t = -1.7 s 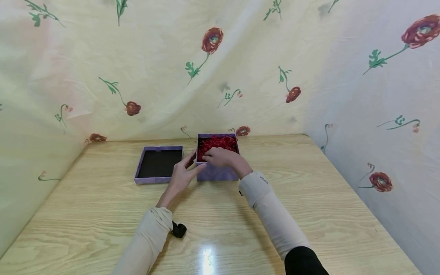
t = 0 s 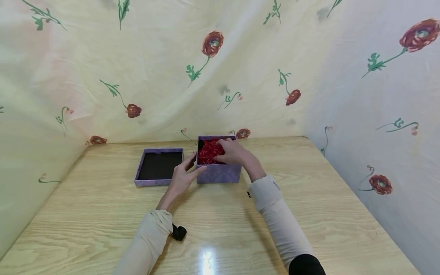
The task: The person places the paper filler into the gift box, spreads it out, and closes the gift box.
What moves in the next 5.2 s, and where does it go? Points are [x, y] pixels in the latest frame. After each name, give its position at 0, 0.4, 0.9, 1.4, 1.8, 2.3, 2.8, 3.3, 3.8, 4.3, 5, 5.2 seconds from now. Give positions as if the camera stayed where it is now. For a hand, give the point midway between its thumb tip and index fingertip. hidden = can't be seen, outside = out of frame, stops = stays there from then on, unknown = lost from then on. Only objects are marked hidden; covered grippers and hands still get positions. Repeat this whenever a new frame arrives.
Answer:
red shredded paper filler: [212, 151] [212, 152] [210, 150] [209, 150] [209, 152] [223, 155] stops
purple gift box lid with ribbon: [159, 167] [159, 167] [159, 167] [159, 167] [159, 167] [159, 167] [159, 167] [160, 167] [160, 167] [159, 167] [157, 157] [159, 152]
left hand: [208, 158] [207, 159] [207, 159] [208, 159] [208, 158] [183, 157] [156, 161] [148, 168] [149, 172] [148, 172] [145, 165] [147, 160]
right hand: [223, 150] [222, 141] [220, 149] [218, 150] [217, 144] [196, 159] [184, 168] [184, 168] [180, 170] [179, 175] [179, 162] [182, 159]

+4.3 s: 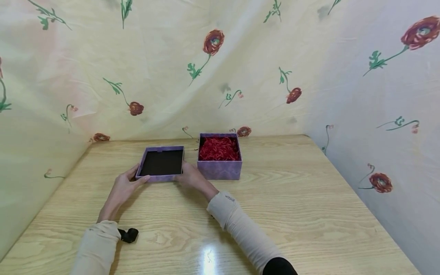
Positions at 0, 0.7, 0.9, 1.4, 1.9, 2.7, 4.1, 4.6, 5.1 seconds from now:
purple gift box lid with ribbon: [161, 163] [159, 154] [161, 149] [178, 138] [198, 134] [218, 134] [222, 123] [222, 124] [222, 129]
left hand: [150, 169] [147, 162] [149, 157] [167, 145] [188, 139] [207, 139] [210, 131] [208, 127] [207, 129]
right hand: [180, 172] [180, 159] [183, 156] [200, 144] [222, 141] [239, 143] [248, 124] [255, 121] [250, 127]

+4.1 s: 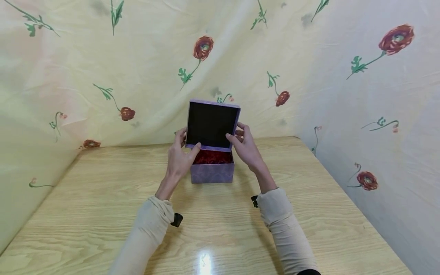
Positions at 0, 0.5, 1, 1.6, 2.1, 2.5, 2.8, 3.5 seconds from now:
purple gift box lid with ribbon: [212, 126] [213, 127] [213, 133] [212, 142] [212, 146] [212, 148] [212, 150] [211, 152]
left hand: [202, 135] [200, 131] [198, 132] [200, 146] [201, 149] [201, 151] [202, 154] [201, 156]
right hand: [238, 127] [245, 124] [240, 130] [236, 147] [237, 153] [236, 155] [236, 156] [235, 159]

